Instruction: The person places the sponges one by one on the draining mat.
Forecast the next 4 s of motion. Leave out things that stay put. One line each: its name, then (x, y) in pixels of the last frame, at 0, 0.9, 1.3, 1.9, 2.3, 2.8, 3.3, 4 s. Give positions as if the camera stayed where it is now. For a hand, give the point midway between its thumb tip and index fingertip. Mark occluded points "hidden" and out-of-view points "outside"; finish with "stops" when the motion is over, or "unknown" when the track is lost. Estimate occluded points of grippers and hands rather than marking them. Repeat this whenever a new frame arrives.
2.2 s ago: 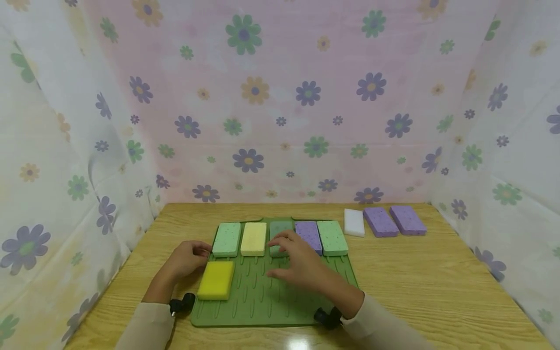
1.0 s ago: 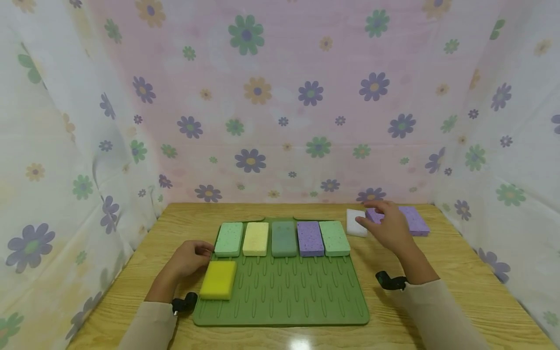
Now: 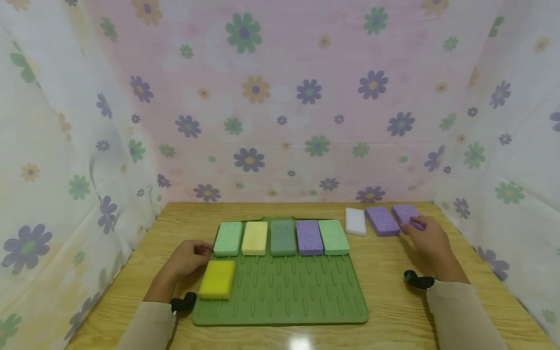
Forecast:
purple sponge: (408, 218) (414, 232) (419, 243) (419, 241) (419, 240) (415, 236) (401, 229) (370, 228)
right hand: (413, 220) (422, 241) (426, 241) (434, 242) (433, 240) (427, 237) (412, 231) (381, 233)

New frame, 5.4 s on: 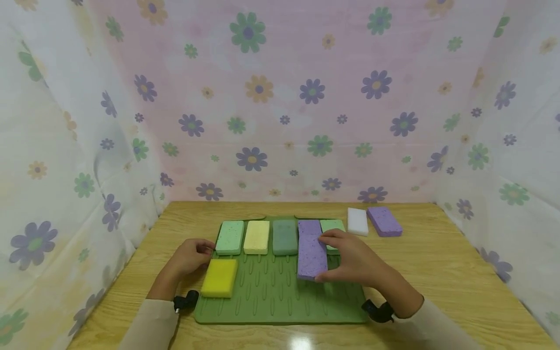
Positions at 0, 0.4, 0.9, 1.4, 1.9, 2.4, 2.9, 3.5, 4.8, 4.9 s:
purple sponge: (312, 257) (296, 262) (285, 267) (269, 271) (260, 273) (253, 276) stops
right hand: (322, 259) (305, 264) (293, 269) (277, 273) (268, 276) (261, 278) (259, 279) (258, 280) (298, 254) (303, 252)

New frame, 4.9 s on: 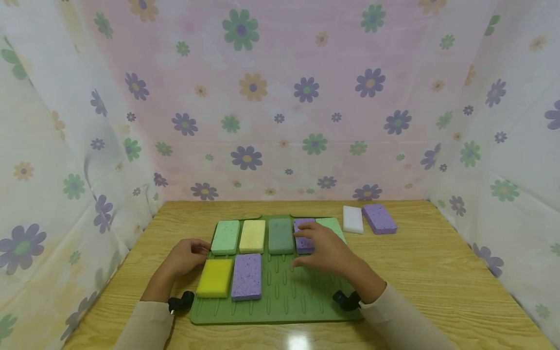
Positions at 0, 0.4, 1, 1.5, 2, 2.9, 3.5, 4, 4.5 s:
purple sponge: (380, 219) (380, 219) (380, 219) (380, 219) (378, 218) (384, 235) (384, 235) (380, 233) (370, 230)
right hand: (299, 250) (317, 241) (350, 223) (372, 218) (380, 227) (388, 242) (392, 238) (390, 236) (381, 234)

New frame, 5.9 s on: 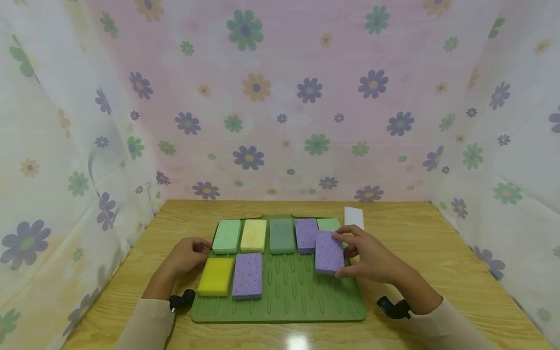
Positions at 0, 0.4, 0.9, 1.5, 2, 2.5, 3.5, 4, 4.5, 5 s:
purple sponge: (330, 252) (317, 258) (300, 267) (286, 273) stops
right hand: (338, 255) (325, 261) (310, 270) (294, 276) (291, 278) (291, 278) (297, 269) (318, 242) (341, 226) (356, 226)

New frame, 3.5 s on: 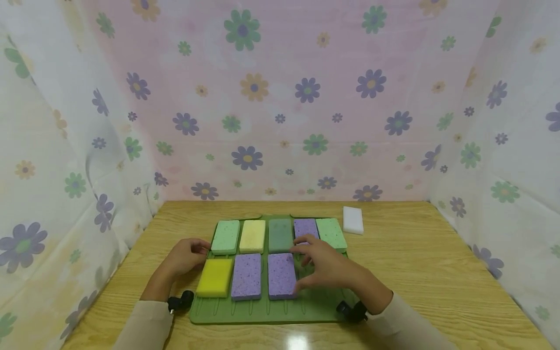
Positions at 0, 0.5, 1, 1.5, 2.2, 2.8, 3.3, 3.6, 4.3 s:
white sponge: (353, 220) (353, 220) (353, 220) (352, 218) (353, 225) (356, 230) (361, 240) (363, 242) (365, 248)
right hand: (296, 270) (317, 242) (339, 226) (355, 226) (359, 233) (363, 237) (364, 241) (364, 245) (371, 250)

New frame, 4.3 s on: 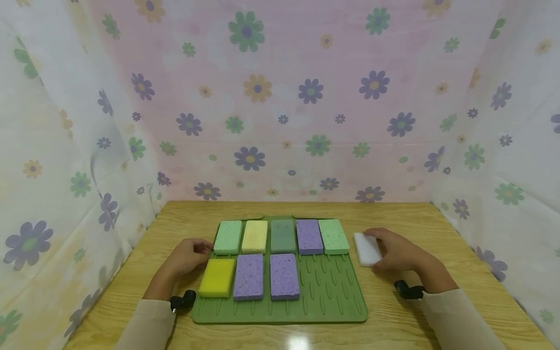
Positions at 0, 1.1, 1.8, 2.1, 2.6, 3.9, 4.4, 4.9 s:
white sponge: (367, 249) (357, 248) (342, 259) (334, 266) (324, 273) (316, 277) stops
right hand: (373, 251) (363, 251) (345, 262) (338, 268) (327, 277) (322, 284) stops

